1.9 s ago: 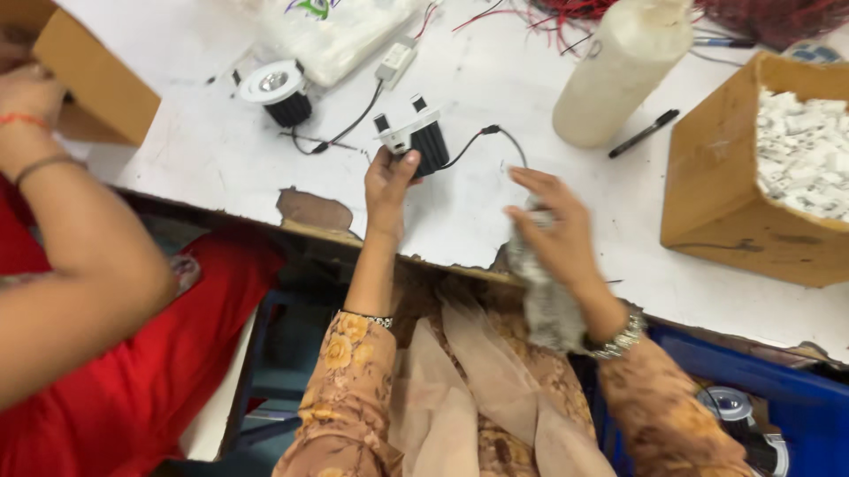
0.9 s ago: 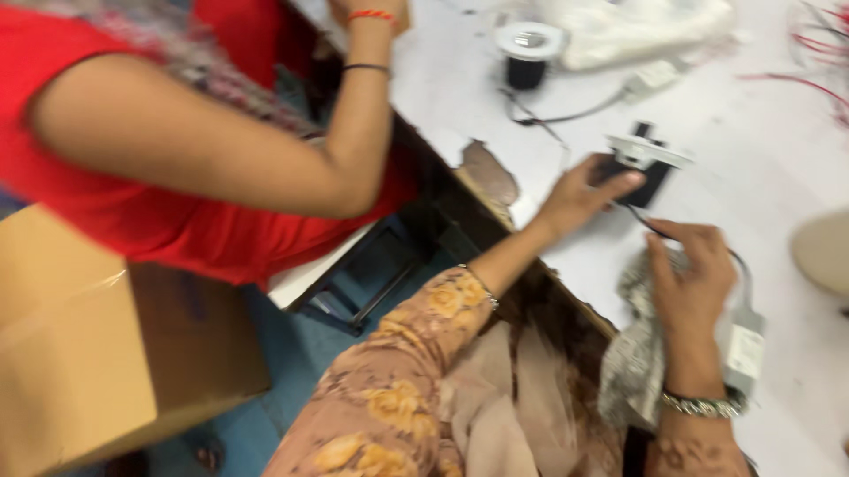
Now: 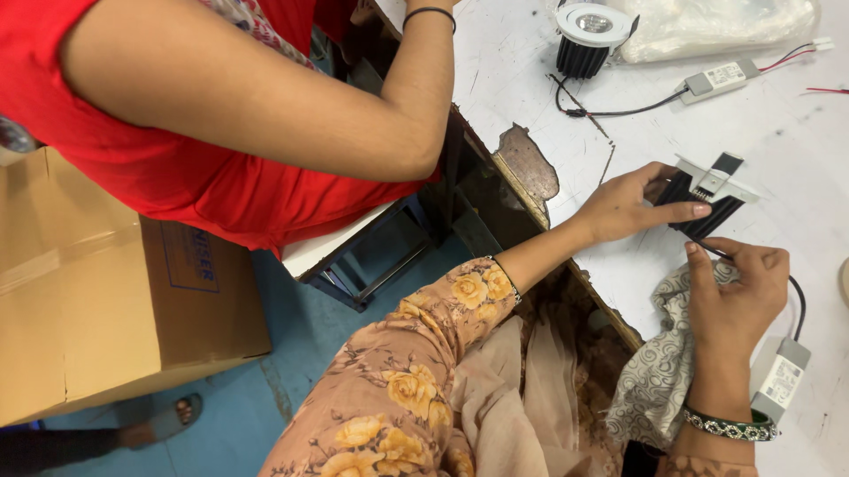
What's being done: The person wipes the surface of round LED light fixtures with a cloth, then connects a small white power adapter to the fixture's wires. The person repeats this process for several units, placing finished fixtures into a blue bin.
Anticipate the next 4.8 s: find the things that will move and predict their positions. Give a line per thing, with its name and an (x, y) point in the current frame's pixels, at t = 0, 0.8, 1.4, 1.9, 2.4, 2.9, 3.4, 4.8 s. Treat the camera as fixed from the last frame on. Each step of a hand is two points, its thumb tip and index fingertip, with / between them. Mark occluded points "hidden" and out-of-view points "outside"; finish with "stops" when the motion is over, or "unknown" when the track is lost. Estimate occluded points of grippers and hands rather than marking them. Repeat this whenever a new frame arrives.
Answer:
left hand: (700, 215)/(683, 188) (696, 208)/(681, 179) (697, 210)/(680, 177) (696, 217)/(677, 175) (694, 231)/(678, 168) (693, 231)/(677, 166) (691, 234)/(679, 165) (692, 242)/(691, 160)
right hand: (690, 256)/(709, 255) (691, 260)/(708, 254) (691, 256)/(708, 248) (691, 255)/(708, 249) (708, 254)/(717, 248) stops

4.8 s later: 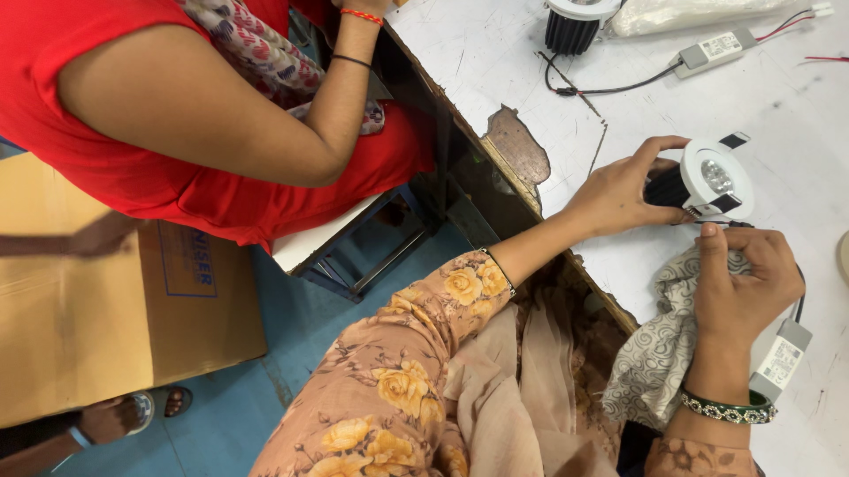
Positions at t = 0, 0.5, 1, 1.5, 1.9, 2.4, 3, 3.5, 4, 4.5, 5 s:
round white LED light fixture: (706, 182) (703, 182) (695, 173) (667, 163) (672, 167) (669, 165) (670, 169) (675, 170) (675, 172) (676, 175) (668, 170)
grey patterned cloth: (654, 347) (653, 345) (656, 343) (647, 339) (673, 337) outside outside outside outside outside outside
left hand: (688, 222)/(684, 139) (686, 224)/(682, 144) (674, 208)/(668, 135) (653, 203)/(638, 126) (661, 204)/(654, 140) (651, 202)/(644, 137) (656, 208)/(648, 142) (660, 210)/(650, 140) (663, 209)/(652, 143) (661, 212)/(654, 146) (669, 218)/(650, 136)
right hand: (708, 229)/(711, 243) (704, 227)/(708, 245) (702, 234)/(704, 246) (672, 229)/(681, 237) (707, 259)/(731, 244) outside outside outside outside outside outside

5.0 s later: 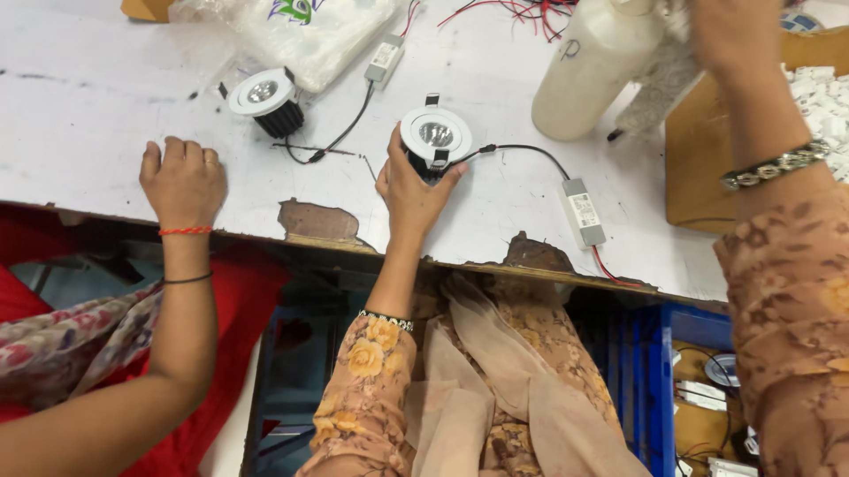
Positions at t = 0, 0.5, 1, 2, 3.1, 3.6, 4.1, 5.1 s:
round white LED light fixture: (435, 138) (483, 163) (489, 182) (499, 171) (489, 196) (489, 200) (498, 192) (495, 178)
grey patterned cloth: (659, 82) (774, 244) (541, 228) (507, 203) (523, 196) (513, 196) (537, 193) (515, 217)
left hand: (465, 168)/(403, 124) (491, 203)/(465, 138) (499, 220)/(473, 157) (500, 232)/(482, 174) (495, 236)/(473, 169) (497, 236)/(476, 172) stops
right hand: (661, 3)/outside (710, 153)/(693, 150) (524, 196)/(518, 167) (503, 218)/(472, 191) (516, 200)/(483, 172) (511, 200)/(476, 181) (554, 221)/(526, 189) (499, 217)/(461, 203)

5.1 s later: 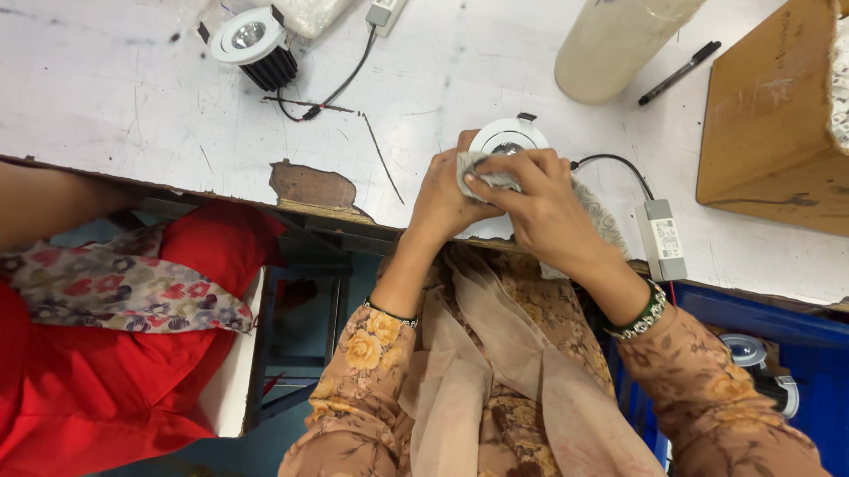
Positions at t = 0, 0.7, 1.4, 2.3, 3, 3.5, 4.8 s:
grey patterned cloth: (531, 199) (545, 206) (560, 215) (541, 235) (564, 242) (552, 242) (540, 268)
left hand: (508, 210)/(490, 148) (506, 211)/(488, 135) (508, 208)/(490, 139) (511, 203)/(490, 135) (508, 209)/(491, 137) (506, 212)/(488, 138) (512, 192)/(489, 131)
right hand: (512, 198)/(472, 181) (532, 188)/(489, 162) (567, 223)/(550, 175) (550, 230)/(520, 191) (562, 187)/(522, 158) (549, 196)/(505, 178) (528, 219)/(509, 177)

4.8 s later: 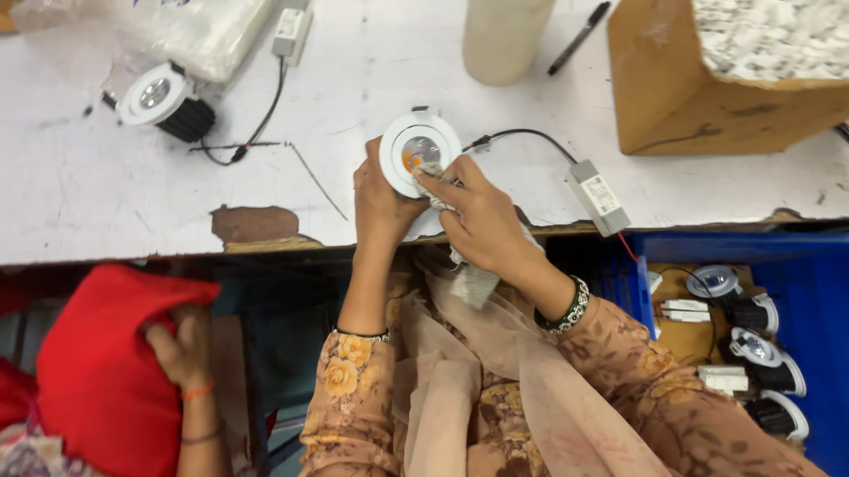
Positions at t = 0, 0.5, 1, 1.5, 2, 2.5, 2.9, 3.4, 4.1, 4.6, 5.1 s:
round white LED light fixture: (419, 155) (385, 125) (381, 135) stops
small grey-white power adapter: (598, 197) (598, 197) (598, 197) (598, 197) (578, 190) (480, 167) (488, 155) (493, 159) (471, 141) stops
grey patterned cloth: (475, 258) (695, 139) (698, 88) (694, 83) (696, 90) stops
small white wire connector: hidden hidden hidden hidden hidden outside (722, 190) (609, 179) (563, 185) stops
left hand: (438, 191)/(397, 139) (425, 163)/(357, 115) (420, 156)/(354, 120) (477, 194)/(454, 161) (617, 241)/(632, 239) (546, 179)/(552, 175) (543, 202)/(552, 193) (561, 210)/(561, 205) (540, 192)/(539, 182) stops
right hand: (452, 215)/(422, 179) (823, 63)/outside outside (803, 55)/(798, 36) (840, 44)/outside outside (744, 185)/(733, 184) (598, 188)/(613, 161) (550, 192)/(557, 178) stops

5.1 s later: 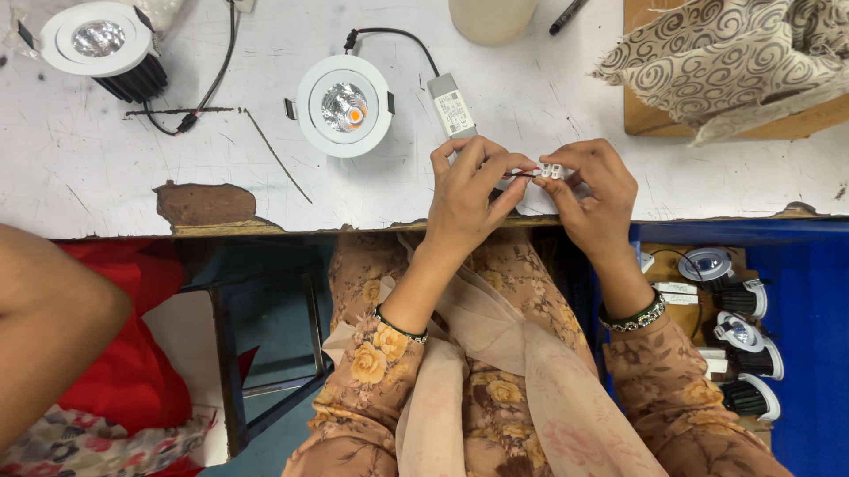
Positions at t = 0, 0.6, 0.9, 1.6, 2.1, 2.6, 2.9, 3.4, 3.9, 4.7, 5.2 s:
left hand: (525, 178)/(526, 165) (526, 180)/(526, 170) (529, 184)/(527, 170) (532, 183)/(528, 173) (530, 171)/(523, 164) (522, 174)/(522, 169) (523, 177)/(518, 173) (520, 176)/(514, 173) (521, 179)/(515, 176) (529, 184)/(522, 173) (416, 159)/(345, 125)
right hand: (535, 174)/(547, 157) (540, 173)/(546, 160) (542, 174)/(542, 163) (544, 174)/(547, 159) (550, 170)/(555, 153) (552, 176)/(554, 159) (550, 173)/(553, 159) (546, 172)/(554, 159) (544, 176)/(548, 164) (543, 176)/(548, 164) (570, 161)/(577, 147)

